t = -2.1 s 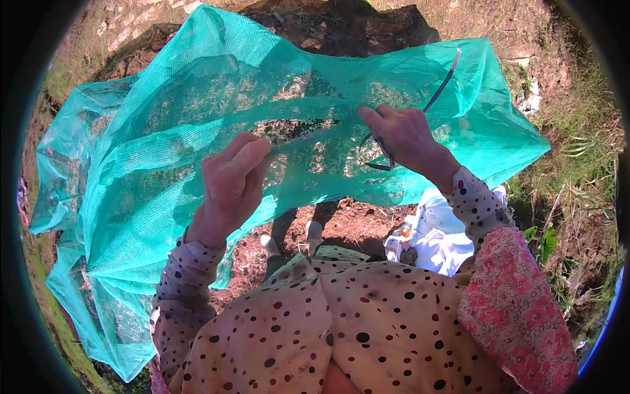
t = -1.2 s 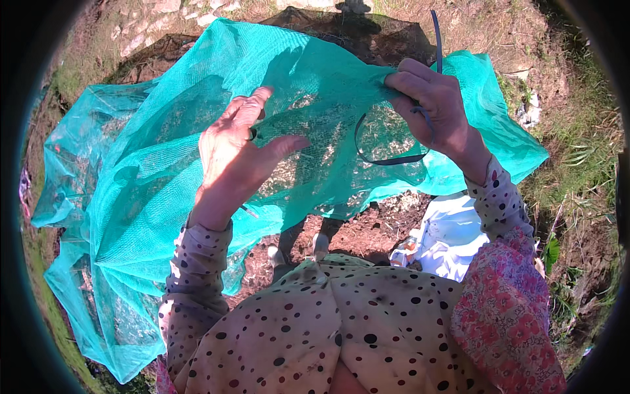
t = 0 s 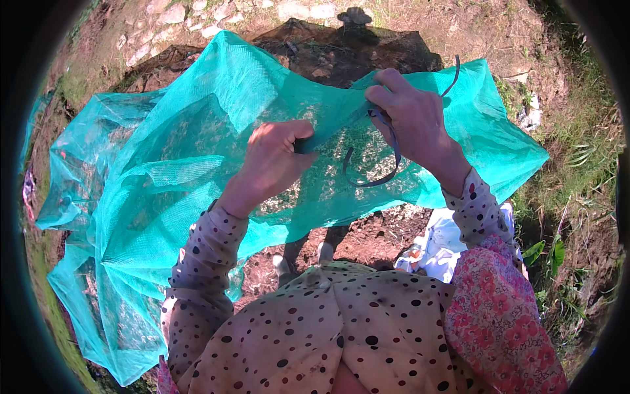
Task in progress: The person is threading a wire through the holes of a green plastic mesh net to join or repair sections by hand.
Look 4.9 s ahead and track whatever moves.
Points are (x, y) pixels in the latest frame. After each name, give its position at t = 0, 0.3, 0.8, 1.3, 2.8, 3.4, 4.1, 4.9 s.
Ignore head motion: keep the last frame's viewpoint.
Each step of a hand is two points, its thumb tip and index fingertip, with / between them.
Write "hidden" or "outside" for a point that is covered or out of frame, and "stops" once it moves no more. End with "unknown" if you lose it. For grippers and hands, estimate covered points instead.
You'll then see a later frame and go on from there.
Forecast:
green plastic mesh net: (315, 163) (311, 165) (308, 162) (321, 166) (313, 159) (310, 156) (312, 156) (303, 155)
dark flat wire strip: (388, 123) (371, 144) (373, 126) (353, 153) (343, 140) (363, 131) (378, 119) (372, 119)
dark flat wire strip: (260, 226) (262, 229) (259, 232) (273, 214) (292, 196) (295, 199) (300, 211) (303, 212)
left hand: (309, 155)/(299, 145) (314, 162)/(303, 149) (318, 140)/(322, 134) (311, 151)/(320, 134) (301, 138)/(310, 126) (309, 137)/(313, 119) (317, 135)/(325, 120) (310, 130)/(316, 114)
right hand: (374, 118)/(370, 106) (356, 135)/(342, 115) (344, 129)/(350, 111) (329, 147)/(332, 135) (322, 129)/(316, 118) (331, 124)/(326, 115) (336, 126)/(328, 113) (331, 120)/(331, 110)

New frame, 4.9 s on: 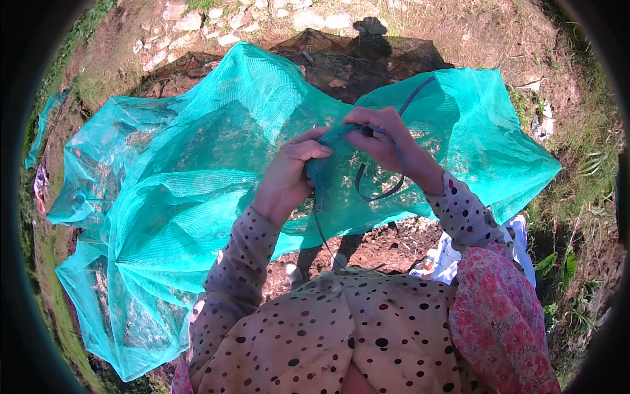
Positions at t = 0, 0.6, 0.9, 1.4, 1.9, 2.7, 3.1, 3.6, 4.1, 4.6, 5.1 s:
green plastic mesh net: (320, 169) (322, 167) (323, 167) (326, 165) (327, 163) (328, 162) (321, 156) (324, 159) (335, 171) (334, 158) (333, 162)
dark flat wire strip: (387, 136) (387, 120) (385, 128) (390, 130) (449, 137) (352, 149) (377, 165) (375, 167) (356, 161) (436, 170) (429, 167)
dark flat wire strip: (319, 225) (312, 212) (320, 220) (321, 220) (320, 217) (319, 214) (318, 196) (313, 196) (320, 203) stops
left hand: (327, 146)/(333, 130) (336, 143)/(341, 133) (336, 141)/(340, 125) (337, 135)/(345, 127) (334, 131)/(342, 123) (336, 128)/(343, 127) (324, 106)/(326, 109) (335, 117)/(333, 117) (350, 133)/(355, 129) (341, 124)/(345, 125) (340, 125)/(344, 127)
right hand: (347, 137)/(348, 126) (351, 123)/(346, 117) (347, 128)/(346, 119) (352, 130)/(349, 120) (414, 103)/(420, 82) (353, 185)/(355, 174) (403, 215)/(402, 204) (420, 202)/(404, 182) (328, 78)/(325, 76) (374, 148)/(374, 142) (368, 140)/(368, 136)

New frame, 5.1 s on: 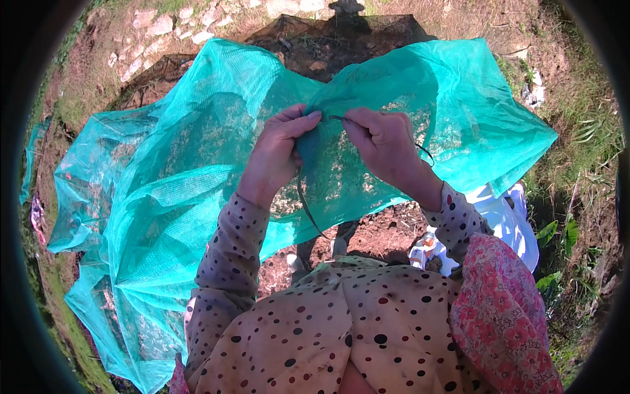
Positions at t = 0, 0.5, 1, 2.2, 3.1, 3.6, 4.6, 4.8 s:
green plastic mesh net: (313, 153) (313, 155) (314, 156) (314, 156) (315, 157) (317, 158) (319, 165) (327, 168)
dark flat wire strip: (418, 148) (335, 122) (413, 151) (406, 156) (404, 163) (402, 168) (415, 166) (409, 163)
left hand: (316, 112)/(321, 113) (318, 116)/(324, 117) (318, 117)/(325, 117) (307, 123)/(314, 122) (312, 130)/(317, 131) (314, 133)/(319, 131) (320, 143)/(326, 141) (327, 143)/(332, 139)
right hand: (349, 124)/(348, 120) (344, 125)/(346, 130) (341, 123)/(344, 128) (330, 129)/(331, 129) (331, 134)/(326, 136) (331, 135)/(328, 138) (335, 143)/(333, 145) (340, 140)/(337, 146)

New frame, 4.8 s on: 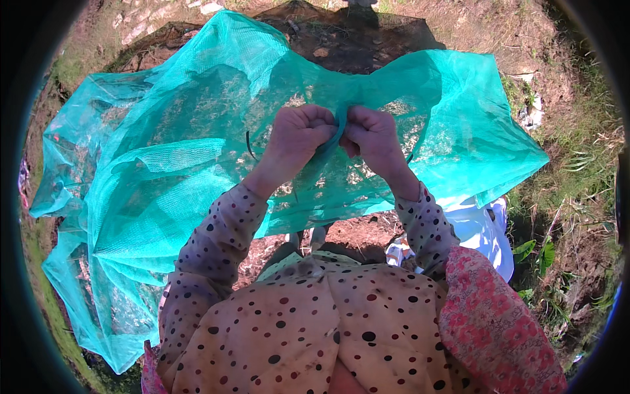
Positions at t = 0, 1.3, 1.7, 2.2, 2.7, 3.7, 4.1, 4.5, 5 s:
green plastic mesh net: (327, 153) (314, 146) (315, 140) (316, 139) (321, 141) (326, 142) (325, 141) (321, 139) (319, 141)
dark flat wire strip: (408, 160) hidden hidden (413, 116) (419, 124) (430, 138) (428, 128) (415, 148) (397, 176)
left hand: (331, 127)/(337, 124) (330, 117)/(335, 115) (328, 108)/(332, 103) (328, 109)/(334, 103) (330, 105)/(334, 98) (341, 115)/(346, 107) (339, 110)/(345, 104) (332, 99)/(336, 97) (329, 103)/(331, 100)
right hand: (345, 127)/(340, 132) (359, 108)/(356, 73) (342, 109)/(335, 104) (342, 104)/(341, 98) (346, 111)/(342, 111) (358, 107)/(350, 97) (358, 102)/(352, 92) (361, 94)/(373, 108) (358, 98)/(359, 122)

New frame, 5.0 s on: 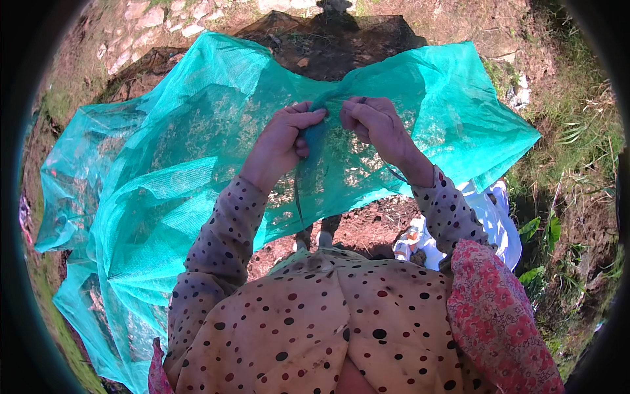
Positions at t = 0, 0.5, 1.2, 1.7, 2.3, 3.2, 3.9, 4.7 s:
green plastic mesh net: (315, 148) (316, 150) (317, 150) (316, 149) (316, 151) (318, 149) (307, 154) (219, 211)
dark flat wire strip: (392, 170) (434, 153) (339, 117) (331, 117) (330, 117) (407, 154) (315, 114) (265, 119)
dark flat wire strip: (296, 195) (298, 195) (300, 194) (298, 192) (297, 194) (296, 195) (259, 191) (156, 201)
left hand: (320, 111)/(321, 109) (324, 111)/(327, 112) (326, 111)/(327, 112) (321, 110)/(323, 112) (321, 112)/(323, 111) (316, 110)/(320, 114) (293, 97)/(294, 104) (147, 110)/(147, 108)
right hand: (346, 103)/(349, 125) (351, 130)/(352, 122) (339, 125)/(347, 119) (338, 118)/(339, 118) (336, 117)/(336, 123) (332, 121)/(334, 120) (333, 137)/(325, 116) (326, 140)/(307, 137)

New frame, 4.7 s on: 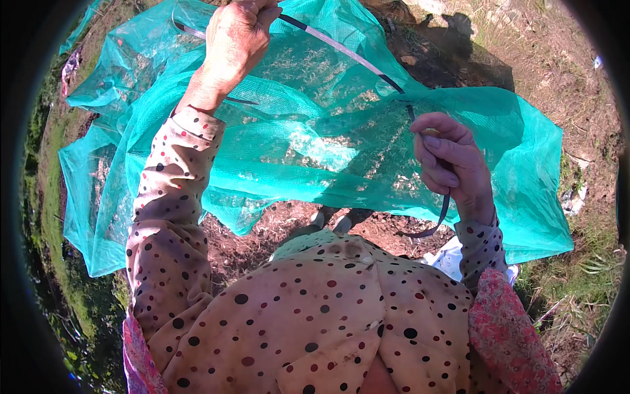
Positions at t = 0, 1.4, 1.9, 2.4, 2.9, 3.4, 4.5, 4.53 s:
green plastic mesh net: (305, 133) (305, 133) (308, 131) (296, 131) (297, 150) (272, 136) (282, 155) (285, 156)
dark flat wire strip: (394, 86) (337, 91) (434, 144) (381, 145) (357, 217) (355, 226) (324, 175) (325, 177)
dark flat wire strip: (231, 98) (260, 138) (279, 146) (272, 167) (242, 173) (280, 145) (241, 152) (241, 155)
left hand: (275, 10)/(275, 9) (313, 61)/(310, 58) (306, 161)/(308, 157) (305, 201)/(311, 196) (292, 195)/(285, 193) (306, 163)/(307, 165) (309, 119)/(306, 118) (307, 121)/(305, 119)
right hand: (437, 138)/(422, 126) (350, 109)/(351, 116) (476, 122)/(457, 119) (362, 157)/(366, 136) (357, 221)/(358, 221) (366, 228)/(364, 227) (319, 200)/(326, 195) (319, 201)/(326, 195)

